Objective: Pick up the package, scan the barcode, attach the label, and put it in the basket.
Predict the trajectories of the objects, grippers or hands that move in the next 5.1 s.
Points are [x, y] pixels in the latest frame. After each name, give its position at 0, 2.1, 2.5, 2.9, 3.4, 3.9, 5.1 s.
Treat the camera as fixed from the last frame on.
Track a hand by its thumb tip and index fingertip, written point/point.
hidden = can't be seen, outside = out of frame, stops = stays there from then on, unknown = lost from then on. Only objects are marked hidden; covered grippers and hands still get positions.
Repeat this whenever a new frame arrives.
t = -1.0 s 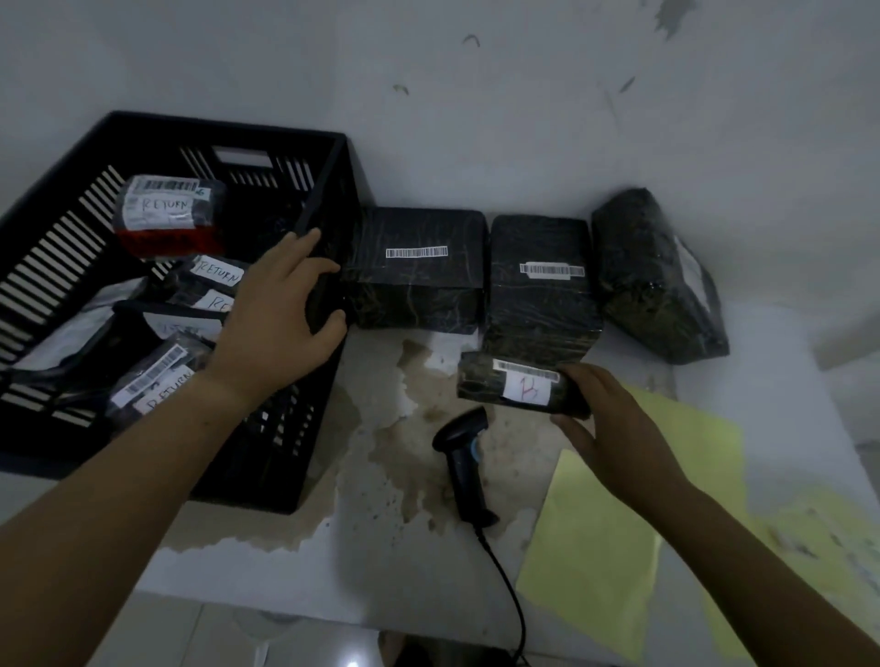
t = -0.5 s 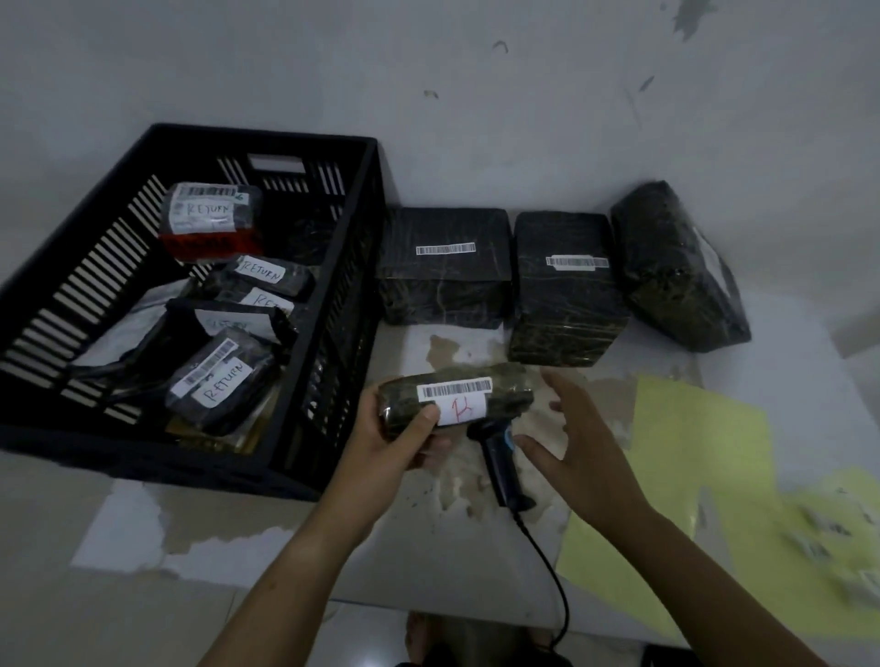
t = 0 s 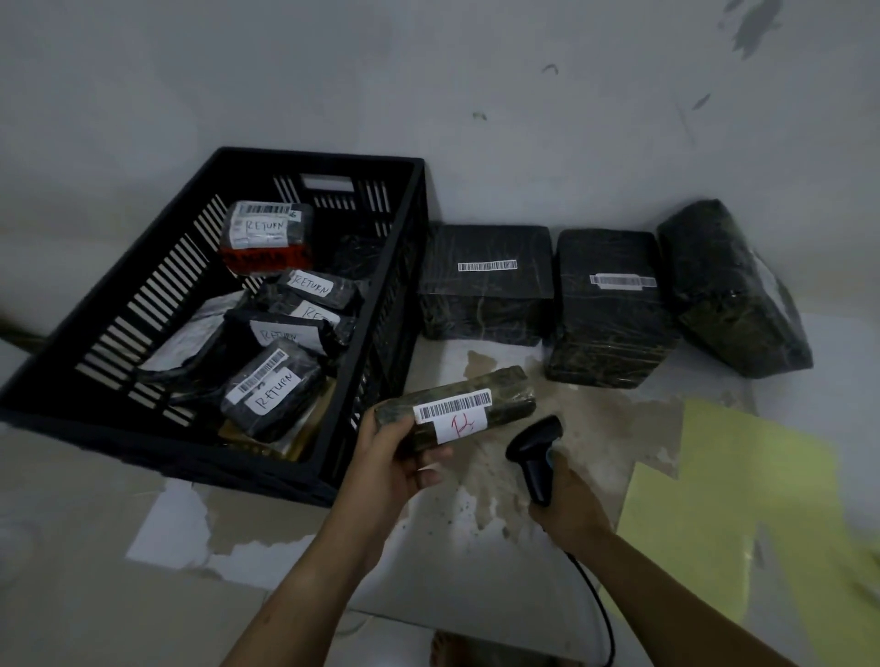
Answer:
small cylindrical black-wrapped package: [455, 410] hidden [484, 421] [495, 442] [568, 466] [735, 517] [859, 483]
black handheld barcode scanner: [536, 461] hidden [562, 469] [553, 454] [556, 463] stops

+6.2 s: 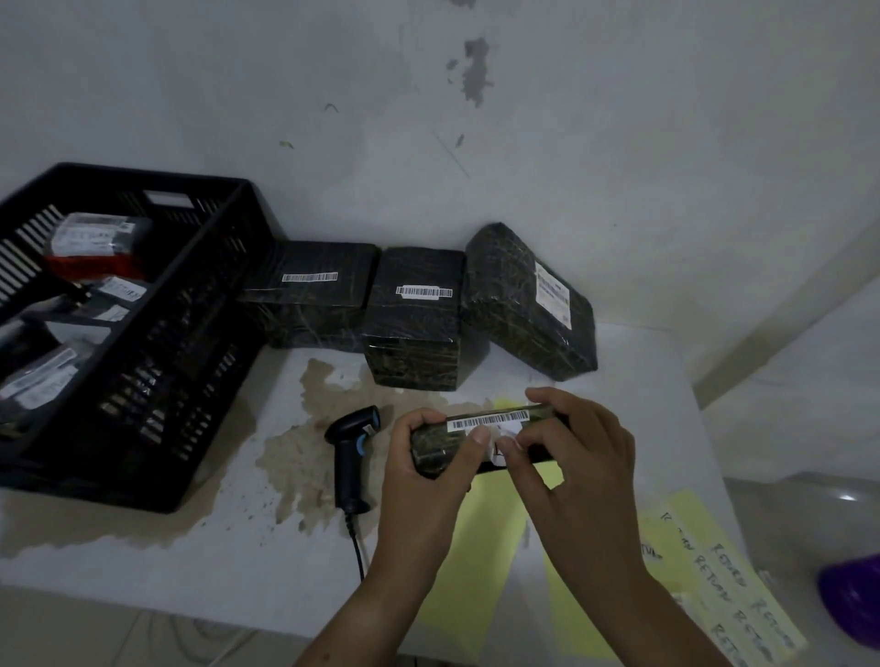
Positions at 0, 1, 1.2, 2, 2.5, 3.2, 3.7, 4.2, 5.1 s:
small cylindrical black-wrapped package: [481, 437] [485, 430] [487, 425] [472, 394] [474, 400] [480, 408] [478, 417] [473, 428] [484, 434]
white RETURN sticker: [500, 441] [486, 438] [482, 432] [528, 420] [518, 421] [500, 440] [497, 448] [486, 440] [490, 439]
left hand: [483, 436]/[455, 416] [466, 419]/[444, 407] [435, 419]/[441, 402] [445, 428]/[426, 399] [468, 442]/[434, 409] [467, 437]/[437, 414] [477, 431]/[431, 413] [454, 433]/[425, 419] [459, 437]/[422, 395]
right hand: [509, 440]/[519, 453] [516, 423]/[529, 389] [517, 422]/[519, 399] [508, 428]/[520, 439] [496, 428]/[493, 417] [482, 438]/[486, 449] [484, 451]/[483, 448] [498, 439]/[530, 447] [525, 411]/[528, 396]

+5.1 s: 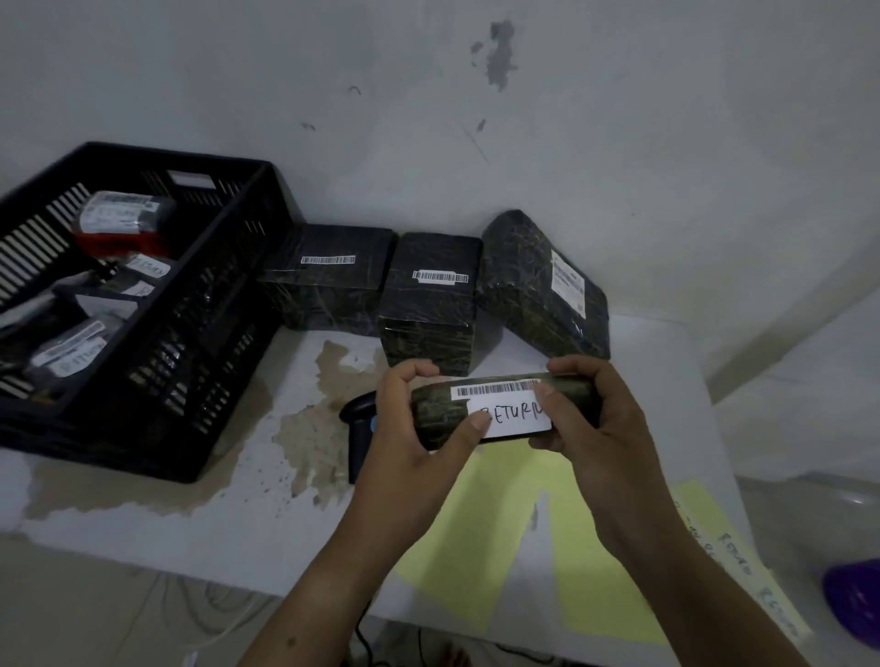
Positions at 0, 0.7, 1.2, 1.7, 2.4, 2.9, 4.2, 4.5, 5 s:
small cylindrical black-wrapped package: [503, 408] [503, 398] [487, 392] [303, 327] [63, 267] [135, 343] hidden hidden hidden
white RETURN sticker: [509, 414] [506, 398] [490, 388] [302, 323] [56, 274] [140, 333] hidden hidden hidden
left hand: [479, 410]/[444, 368] [484, 413]/[482, 379] [459, 414]/[460, 382] [248, 350]/[260, 301] outside/[10, 345] outside/[7, 336] [227, 311]/[225, 288] [228, 316]/[219, 293] [235, 313]/[225, 295]
right hand: [543, 388]/[548, 373] [526, 408]/[521, 380] [528, 397]/[518, 377] [365, 352]/[363, 319] [129, 267]/[117, 239] [180, 318]/[165, 303] [396, 415]/[400, 391] [506, 316]/[507, 328] [530, 276]/[507, 295]

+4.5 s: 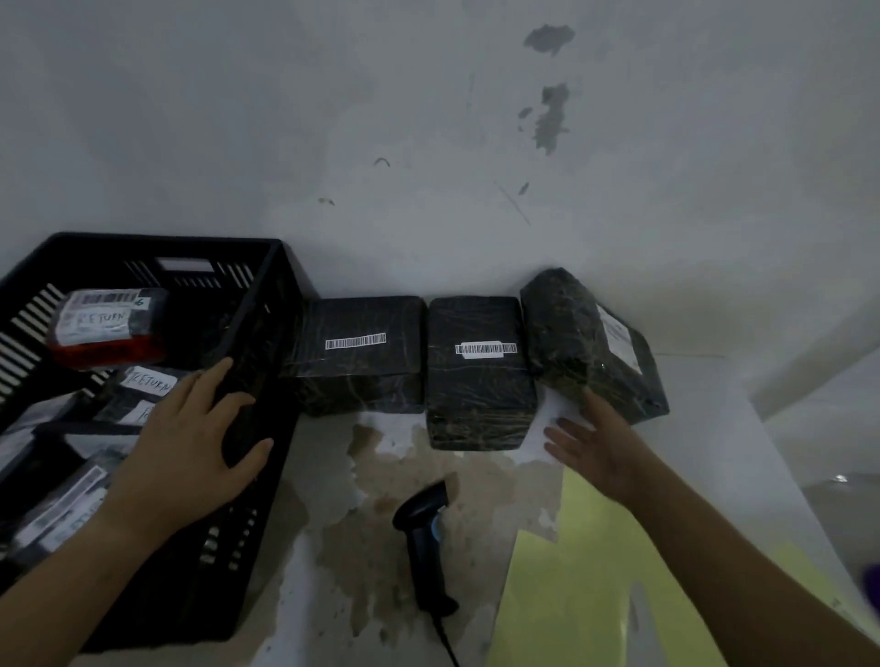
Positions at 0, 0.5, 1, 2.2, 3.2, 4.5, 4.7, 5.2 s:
black handheld barcode scanner: [425, 546] [425, 546] [425, 546] hidden outside [539, 581] [558, 532] [518, 513]
flat black-wrapped package with shipping label: [594, 345] [594, 343] [594, 345] [341, 561] [393, 568] [401, 556] [396, 548] [396, 546]
left hand: [271, 445]/[249, 410] [278, 440]/[255, 410] [279, 455]/[262, 414] [242, 644]/[235, 569] [334, 609]/[319, 568] [334, 581]/[317, 548] [327, 573]/[308, 529] [315, 574]/[286, 519]
right hand: [578, 394]/[570, 400] [590, 342]/[559, 360] [597, 376]/[579, 376] [413, 575]/[421, 560] outside [532, 593]/[523, 583] [548, 561]/[561, 507] [508, 560]/[530, 507]

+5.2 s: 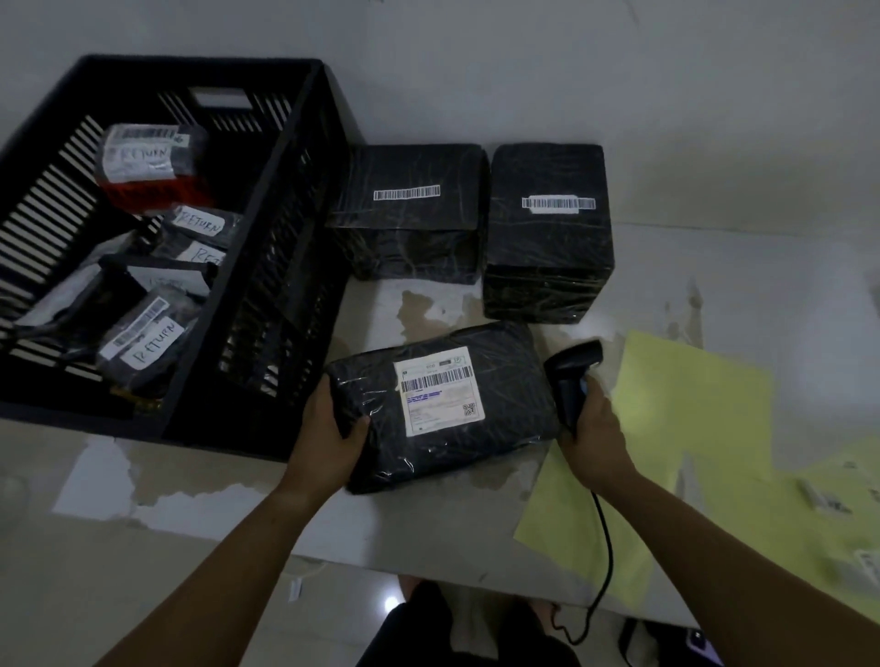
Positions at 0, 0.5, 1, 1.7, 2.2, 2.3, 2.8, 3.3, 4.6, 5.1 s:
white RETURN sticker: [826, 499] [826, 499] [826, 499] [807, 512] [694, 492] [615, 478] [439, 417] [434, 415] [444, 412] [444, 414]
left hand: [367, 417]/[338, 368] [561, 489]/[580, 446] [656, 547]/[673, 498] [649, 541]/[663, 501] [667, 480]/[649, 496] [602, 476]/[588, 490] [434, 429]/[428, 439] [421, 420]/[416, 424] [423, 407]/[349, 378] [410, 409]/[345, 374]
right hand: [555, 427]/[583, 380] [641, 518]/[662, 464] [864, 535]/outside [800, 502]/[812, 516] [676, 495]/[697, 496] [613, 487]/[632, 483] [459, 425]/[458, 414] [446, 408]/[447, 401] [459, 392]/[500, 360] [470, 394]/[503, 350]

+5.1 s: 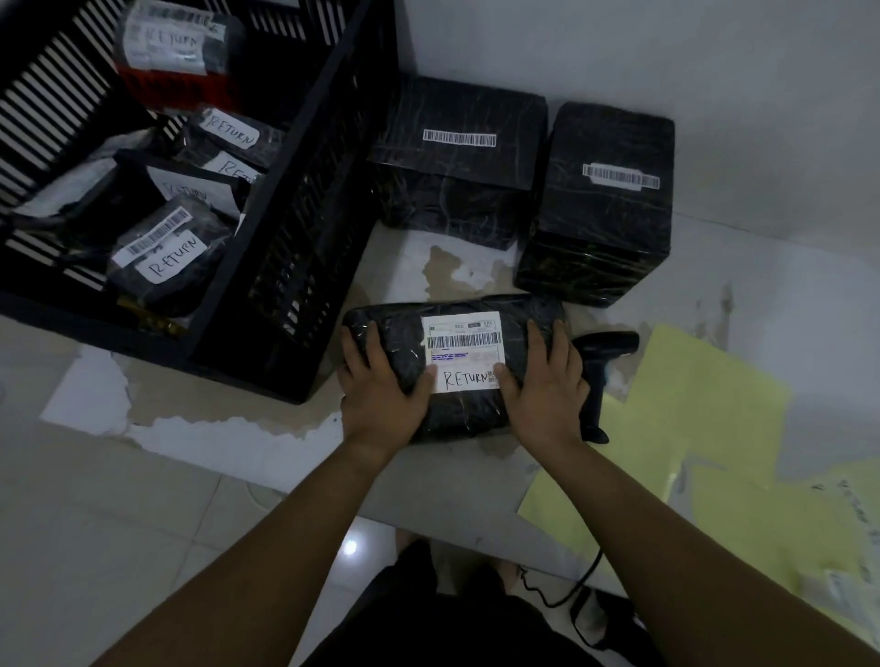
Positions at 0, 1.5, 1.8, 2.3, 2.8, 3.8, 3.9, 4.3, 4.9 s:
flat black-wrapped package with shipping label: [458, 366] outside [169, 64] [209, 80] [207, 70] stops
white RETURN sticker: [467, 378] outside [224, 56] [266, 57] [258, 53] stops
black-wrapped box with barcode: [600, 201] [600, 201] [600, 201] [600, 201] [600, 201] [600, 201] [601, 201] [640, 187] [509, 311]
left hand: [432, 369]/[368, 322] [59, 89]/outside [189, 143]/[80, 139] [229, 132]/[113, 140] [184, 118]/[68, 63] [567, 231]/[554, 192] [570, 237]/[562, 196] [596, 242]/[601, 174] [478, 406]/[411, 312]
right hand: [496, 363]/[536, 323] outside outside [303, 37]/outside [342, 111]/[325, 45] [654, 235]/[690, 229] [657, 242]/[665, 238] [700, 241]/[697, 221] [565, 440]/[580, 394]

